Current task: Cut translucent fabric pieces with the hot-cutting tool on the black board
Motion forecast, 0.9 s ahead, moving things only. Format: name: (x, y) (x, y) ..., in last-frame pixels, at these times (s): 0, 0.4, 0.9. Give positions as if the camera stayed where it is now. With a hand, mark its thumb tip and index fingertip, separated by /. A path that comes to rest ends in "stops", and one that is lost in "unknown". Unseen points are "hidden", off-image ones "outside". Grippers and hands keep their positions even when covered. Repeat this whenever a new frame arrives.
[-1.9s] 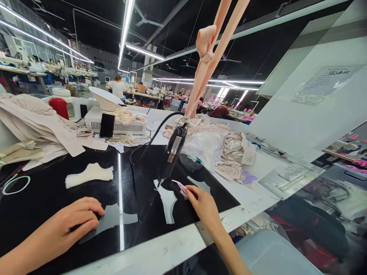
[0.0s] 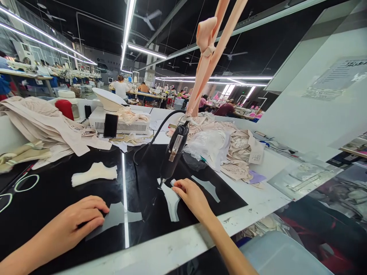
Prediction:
pale pink fabric strip: (174, 183) (175, 184) (188, 197)
right hand: (172, 186)/(175, 186) (172, 186)/(173, 183) (179, 181)/(179, 180)

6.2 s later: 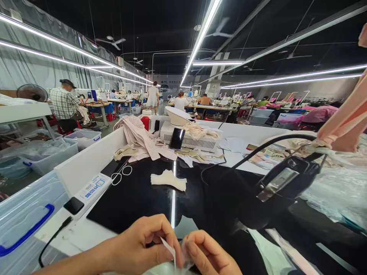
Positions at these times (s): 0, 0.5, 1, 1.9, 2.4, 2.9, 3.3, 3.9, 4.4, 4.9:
translucent shaped fabric piece: (181, 252) (183, 253) (188, 237) (187, 234) (187, 235) (188, 234) (189, 234) (190, 228) stops
left hand: (176, 253)/(174, 254) (187, 243)/(180, 237) (189, 232)/(180, 234) (181, 230)/(177, 236) (181, 230)/(178, 236) (186, 230)/(183, 235) (195, 250)/(195, 242) (199, 252)/(195, 239) (202, 252)/(196, 240) (201, 253)/(194, 242)

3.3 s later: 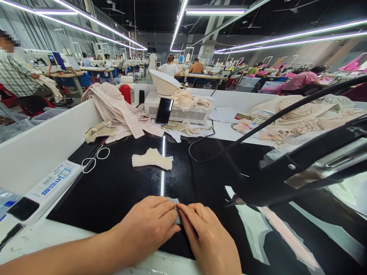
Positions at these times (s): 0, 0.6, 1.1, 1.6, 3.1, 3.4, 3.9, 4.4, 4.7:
black hot-cutting tool: (307, 168) (307, 168) (307, 168) (307, 168) (307, 168) (307, 168) (307, 168) (301, 171) (297, 173)
translucent shaped fabric piece: (174, 210) (176, 205) (176, 203) (175, 204) (175, 202) (175, 200) (182, 209) (186, 218) (186, 221)
left hand: (180, 226)/(180, 217) (183, 228)/(180, 214) (187, 230)/(181, 215) (185, 231)/(180, 217) (182, 230)/(177, 217) (183, 230)/(179, 213) (184, 232)/(179, 213) (188, 246)/(179, 221) (185, 244)/(182, 226)

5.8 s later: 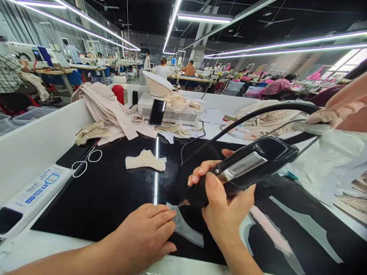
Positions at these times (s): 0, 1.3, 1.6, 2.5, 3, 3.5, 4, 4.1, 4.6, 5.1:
black hot-cutting tool: (241, 170) (226, 167) (282, 193) hidden hidden hidden hidden hidden hidden hidden
translucent shaped fabric piece: (179, 222) (179, 221) (178, 222) (188, 234) (192, 237) (193, 236) (193, 237) (193, 236) (172, 216) (164, 216)
left hand: (182, 246)/(178, 226) (180, 246)/(177, 225) (176, 246)/(178, 228) (192, 241)/(192, 230) (197, 240)/(193, 234) (196, 239)/(193, 234) (196, 238)/(192, 235) (196, 239)/(191, 235) (158, 226)/(163, 212) (140, 223)/(146, 209)
right hand: (205, 168)/(223, 153) (195, 166)/(212, 151) (227, 180)/(243, 164) (257, 203)/(274, 184) (254, 205)/(273, 186) (256, 206)/(276, 187) (257, 213)/(273, 195) (254, 210)/(268, 192) (222, 198)/(235, 182) (182, 187)/(199, 169)

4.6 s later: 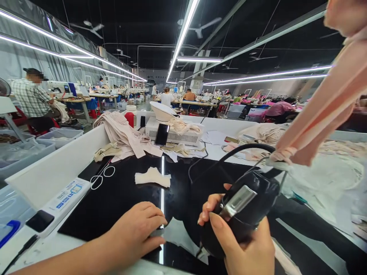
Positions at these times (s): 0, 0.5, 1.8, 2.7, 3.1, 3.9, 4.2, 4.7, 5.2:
black hot-cutting tool: (241, 210) (210, 192) (203, 187) (191, 182) (192, 183) (225, 189) (229, 189) (224, 187) (220, 187)
translucent shaped fabric piece: (177, 233) (169, 232) (170, 237) (165, 233) (163, 233) (176, 237) stops
left hand: (164, 243)/(169, 227) (146, 239)/(153, 224) (152, 235)/(152, 231) (148, 233)/(152, 224) (143, 218)/(151, 220) (144, 236)/(156, 249) (161, 228)/(172, 224) (165, 257)/(178, 229) (165, 268)/(179, 228)
right hand: (211, 202)/(223, 192) (181, 192)/(194, 181) (174, 189)/(189, 180) (164, 186)/(178, 179) (166, 186)/(178, 179) (194, 188)/(206, 179) (200, 189)/(211, 179) (195, 188)/(208, 178) (192, 188)/(205, 180)

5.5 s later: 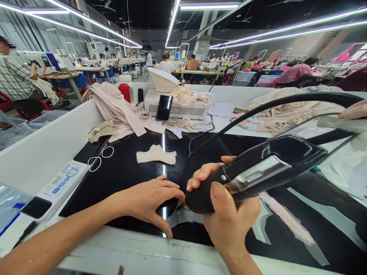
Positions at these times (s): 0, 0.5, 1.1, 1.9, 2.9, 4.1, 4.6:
black hot-cutting tool: (256, 173) (248, 180) (285, 171) (255, 167) (261, 177) (309, 183) (286, 184)
translucent shaped fabric piece: (185, 216) (177, 219) (183, 213) (173, 207) (173, 206) (183, 200) (183, 209)
left hand: (174, 239)/(187, 204) (173, 238)/(190, 198) (167, 214)/(164, 213) (179, 239)/(182, 200) (179, 241)/(182, 201) (171, 201)/(175, 206) (176, 215)/(184, 216)
right hand: (211, 176)/(223, 161) (204, 185)/(214, 166) (234, 168)/(250, 156) (212, 170)/(229, 157) (212, 177)/(228, 164) (245, 178)/(269, 167) (227, 182)/(245, 167)

